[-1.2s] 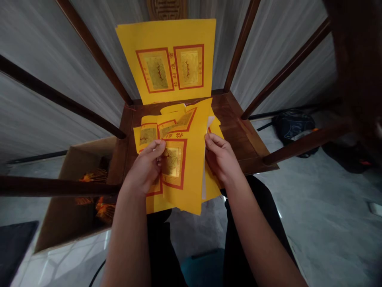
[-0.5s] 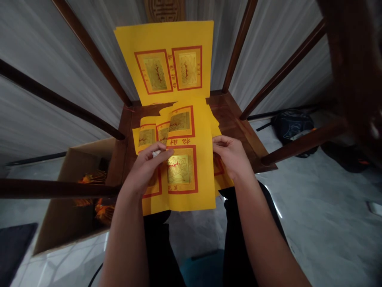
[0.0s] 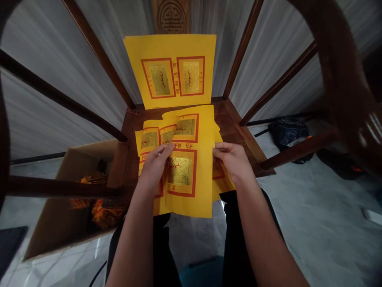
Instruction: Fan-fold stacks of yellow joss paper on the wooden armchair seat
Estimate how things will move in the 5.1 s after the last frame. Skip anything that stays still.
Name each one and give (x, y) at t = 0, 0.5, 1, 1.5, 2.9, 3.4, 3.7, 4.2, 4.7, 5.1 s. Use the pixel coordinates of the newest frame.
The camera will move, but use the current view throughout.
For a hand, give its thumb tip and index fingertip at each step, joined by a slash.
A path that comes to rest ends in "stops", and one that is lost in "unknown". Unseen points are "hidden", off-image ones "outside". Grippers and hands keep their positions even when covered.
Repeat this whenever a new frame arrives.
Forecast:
stack of folded yellow joss paper: (188, 159) (187, 161) (188, 161) (191, 151) (182, 150) (171, 154) (182, 154) (216, 143) (211, 154) (205, 153)
folded yellow joss paper sheets: hidden (150, 164) (152, 161) (143, 156) (143, 156) (143, 156) (143, 156) (148, 163) stops
folded yellow joss paper sheets: hidden (220, 141) (212, 131) stops
left hand: (177, 144)/(176, 152) (136, 151)/(134, 159) (179, 158)/(170, 151) (166, 142)/(172, 147) (170, 134)/(176, 129) unknown
right hand: (207, 149)/(209, 149) (230, 132)/(239, 122) (183, 152)/(191, 148) (197, 131)/(201, 133) (195, 133)/(196, 138) (189, 137)/(188, 141) (202, 134)/(205, 137) (227, 130)/(227, 124) (208, 131)/(210, 128) (217, 122)/(219, 119)

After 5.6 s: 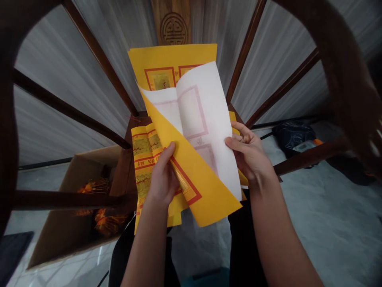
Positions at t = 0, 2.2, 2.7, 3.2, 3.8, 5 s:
stack of folded yellow joss paper: (194, 147) (182, 175) (195, 167) (202, 162) (193, 174) (221, 157)
folded yellow joss paper sheets: (145, 163) (145, 163) (148, 172) (149, 177) (146, 178) (168, 167)
right hand: (223, 139)/(229, 125) (186, 150)/(188, 159) unknown

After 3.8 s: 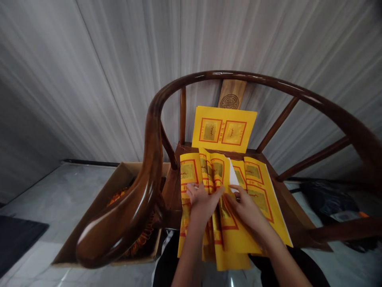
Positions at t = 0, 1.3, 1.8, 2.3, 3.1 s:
stack of folded yellow joss paper: (233, 209) (261, 199) (260, 207) (252, 208) (254, 205)
folded yellow joss paper sheets: (191, 199) (215, 195) (201, 196) stops
left hand: (220, 187)/(208, 189) (219, 177)/(214, 173) (251, 192)/(242, 190) (251, 191)/(240, 186) (249, 189)/(234, 181)
right hand: (227, 193)/(227, 187) (258, 182)/(251, 186) (295, 182)/(266, 181) (253, 192)/(256, 185) (257, 186)/(259, 185)

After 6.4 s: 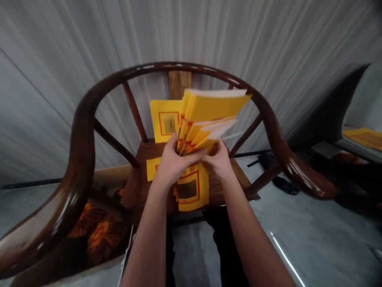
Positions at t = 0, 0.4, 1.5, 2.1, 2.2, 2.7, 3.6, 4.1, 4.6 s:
stack of folded yellow joss paper: (200, 140) (207, 158) (194, 177) (193, 179) (193, 180) (192, 179) (191, 190) (182, 221) (190, 180)
left hand: (207, 152)/(194, 137) (203, 170)/(193, 161) (162, 190)/(156, 184) (168, 201)/(162, 182) (166, 200)/(162, 191) (167, 195)/(160, 189) (157, 207)/(152, 210) unknown
right hand: (196, 154)/(204, 137) (213, 152)/(213, 141) (225, 183)/(228, 157) (223, 179)/(226, 163) (224, 179)/(227, 165) (223, 185)/(227, 160) (225, 189)/(224, 156) (227, 190)/(222, 158) (227, 182)/(226, 167)

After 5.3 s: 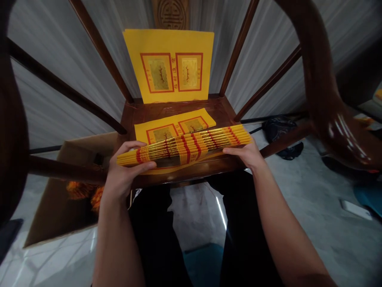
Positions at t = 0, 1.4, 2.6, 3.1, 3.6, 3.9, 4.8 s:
stack of folded yellow joss paper: (185, 148) (184, 152) (191, 158) stops
left hand: (156, 164)/(144, 148) (156, 161)/(151, 159) (150, 156)/(152, 141) (190, 144)/(192, 146) (187, 145)/(189, 145) (176, 143)/(176, 144) (166, 144)/(166, 141)
right hand: (222, 151)/(227, 131) (180, 157)/(182, 148) (213, 139)/(216, 144) (216, 137)/(218, 142) (189, 150)/(184, 138) (186, 153)/(186, 138) (216, 149)/(218, 133)

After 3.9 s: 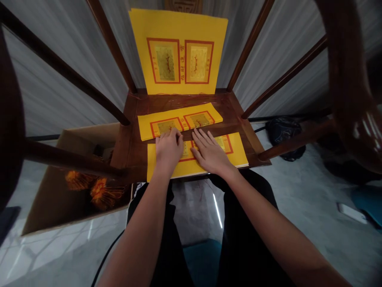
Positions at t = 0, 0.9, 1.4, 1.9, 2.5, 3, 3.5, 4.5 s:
stack of folded yellow joss paper: (197, 157) (197, 155) (192, 156) (193, 155) (193, 154) (193, 154) (190, 152) (190, 151)
left hand: (180, 137)/(181, 138) (170, 137)/(170, 135) (169, 137)/(169, 134) (170, 136)/(167, 133) (181, 140)/(176, 134) (189, 144)/(185, 136) stops
right hand: (192, 148)/(191, 132) (222, 145)/(225, 129) (219, 161)/(213, 139) (219, 178)/(211, 141) (217, 177)/(209, 142) (217, 171)/(206, 147) stops

